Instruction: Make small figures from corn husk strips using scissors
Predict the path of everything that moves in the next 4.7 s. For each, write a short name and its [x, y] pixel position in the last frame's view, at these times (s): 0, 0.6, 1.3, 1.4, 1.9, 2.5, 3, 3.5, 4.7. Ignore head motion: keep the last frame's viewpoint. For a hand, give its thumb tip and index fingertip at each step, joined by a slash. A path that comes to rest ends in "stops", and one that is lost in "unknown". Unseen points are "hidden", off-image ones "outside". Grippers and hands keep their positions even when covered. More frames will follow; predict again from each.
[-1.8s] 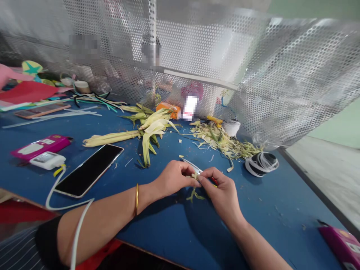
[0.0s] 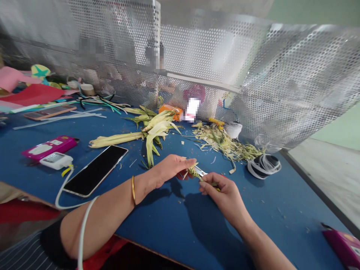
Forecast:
small corn husk figure: [195, 173] [197, 171] [193, 169] [196, 170] [197, 168] [199, 175] [198, 174] [201, 180] [251, 141]
left hand: [201, 163]/[193, 176] [198, 159]/[194, 168] [199, 168]/[198, 166] [196, 163]/[200, 163] [198, 163]/[200, 166] [204, 169]/[201, 170] [203, 175]/[199, 168] [209, 186]/[207, 184] [197, 173]/[198, 174]
right hand: [199, 182]/[200, 186] [204, 176]/[202, 179] [205, 174]/[205, 183] [205, 173]/[206, 183] [200, 178]/[202, 178] [202, 176]/[197, 180] [206, 172]/[205, 171] [202, 175]/[203, 177] [248, 136]/[251, 146]

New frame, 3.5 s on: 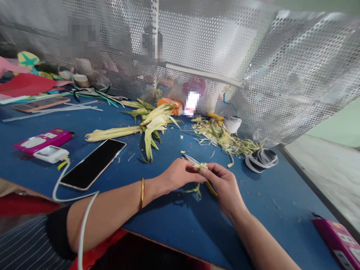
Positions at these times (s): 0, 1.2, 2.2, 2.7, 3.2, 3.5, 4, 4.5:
small corn husk figure: [200, 173] [250, 136] hidden hidden hidden hidden hidden hidden
broad pale corn husk: [156, 120] [156, 120] [153, 124] [157, 128] [175, 130] [183, 136] [178, 156] [161, 135]
left hand: [208, 180]/[205, 178] [196, 167]/[197, 168] [155, 135]/[150, 130] [148, 132]/[148, 138] [167, 138]/[167, 144] [174, 143]/[172, 150] [189, 152]/[185, 157] [160, 129]/[161, 135]
right hand: [201, 169]/[202, 171] [247, 131]/[250, 140] [203, 174]/[203, 172] [204, 173]/[202, 172] [206, 171]/[203, 171] [194, 156]/[200, 145] [193, 161]/[187, 155] [216, 148]/[212, 147]

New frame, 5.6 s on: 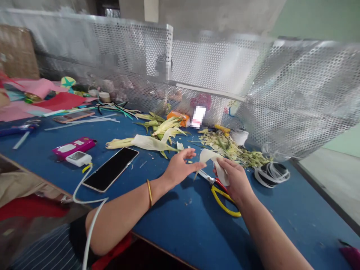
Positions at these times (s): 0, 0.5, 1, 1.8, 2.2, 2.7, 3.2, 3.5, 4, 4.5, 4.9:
whitish corn husk strip: [214, 160] [209, 157] [213, 156] [206, 157] [198, 173] [198, 195] [194, 192] [187, 185] [186, 172] [184, 167] [187, 175]
left hand: [204, 164]/[196, 151] [196, 166]/[191, 172] [198, 167]/[193, 172] [202, 157]/[199, 147] [197, 149]/[198, 154] [208, 167]/[202, 175] [208, 164]/[203, 174] [202, 159]/[201, 169] [191, 148]/[191, 157] [185, 147]/[188, 152] [193, 150]/[194, 158]
right hand: [216, 158]/[215, 162] [220, 159]/[219, 159] [230, 157]/[227, 156] [211, 160]/[212, 169] [200, 169]/[199, 174] [209, 164]/[212, 166] [210, 163]/[210, 168] [207, 164]/[209, 170] [231, 199]/[233, 202] [319, 163]/[307, 168] [234, 158]/[239, 152]

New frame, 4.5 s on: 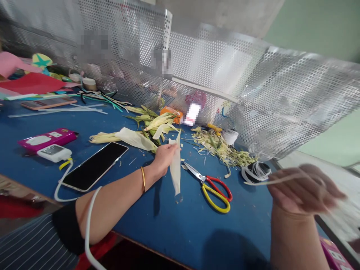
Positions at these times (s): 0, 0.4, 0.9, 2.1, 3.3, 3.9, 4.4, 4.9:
whitish corn husk strip: [175, 165] [179, 174] [198, 159] [195, 174] [208, 154] [211, 152] [259, 145] [203, 165]
left hand: [178, 145]/[181, 150] [186, 148]/[186, 157] [196, 150]/[194, 164] unknown
right hand: [301, 165]/[290, 169] [225, 158]/[229, 152] [194, 167]/[195, 174] [196, 168]/[192, 166] [227, 156]/[229, 162] [246, 156]/[248, 160] [259, 157]/[262, 160] [198, 163]/[197, 168]

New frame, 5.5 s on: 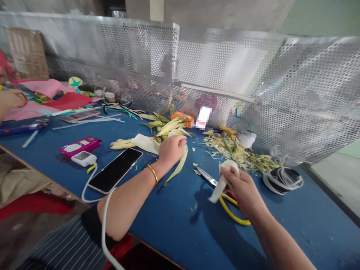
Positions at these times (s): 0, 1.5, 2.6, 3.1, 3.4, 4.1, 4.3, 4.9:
scissors with red and yellow handles: [223, 193] [223, 193] [223, 193] [223, 193] [223, 193] [223, 193] [226, 190] [227, 181]
whitish corn husk strip: [224, 177] [201, 200] stops
long yellowish corn husk strip: [173, 129] [251, 177] [231, 164] [221, 155] [222, 158] [221, 156] [213, 150] [206, 147]
left hand: [186, 142]/[188, 141] [221, 168]/[220, 166] [210, 164]/[203, 169] [189, 144]/[190, 143] [202, 152]/[197, 155] [224, 161]/[220, 166] [218, 154]/[214, 157] [212, 147]/[208, 150]
right hand: [218, 169]/[221, 178] [263, 158]/[261, 166] [261, 155]/[261, 158] [251, 157]/[252, 160] [250, 157]/[249, 160] [231, 166]/[227, 165] [232, 193]/[228, 184] [240, 190]/[226, 171]

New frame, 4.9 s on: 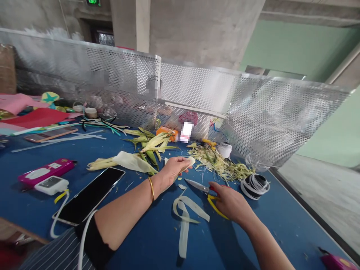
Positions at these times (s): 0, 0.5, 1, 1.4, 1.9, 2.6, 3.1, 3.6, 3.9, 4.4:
scissors with red and yellow handles: [211, 194] [213, 184] [213, 189] [212, 187] [215, 188] [211, 185] [217, 188] [224, 194] stops
long yellowish corn husk strip: [190, 161] [188, 156] [188, 167] [188, 166] [187, 165] [166, 175] [168, 180] [193, 196] [202, 191] [201, 192]
left hand: [194, 161]/[191, 165] [192, 157]/[190, 160] [196, 163]/[193, 168] [196, 164]/[193, 169] [193, 163]/[190, 166] [173, 154]/[174, 157] [176, 157]/[176, 160] [198, 177]/[193, 179] [204, 184]/[200, 187] [205, 184]/[200, 188]
right hand: [222, 201]/[210, 184] [209, 195]/[208, 178] [205, 192]/[205, 180] [204, 191]/[200, 181] [207, 187]/[207, 180] [207, 185]/[207, 182] [216, 187]/[216, 181] [195, 190]/[194, 193] [200, 187]/[202, 192] [201, 186]/[202, 194]

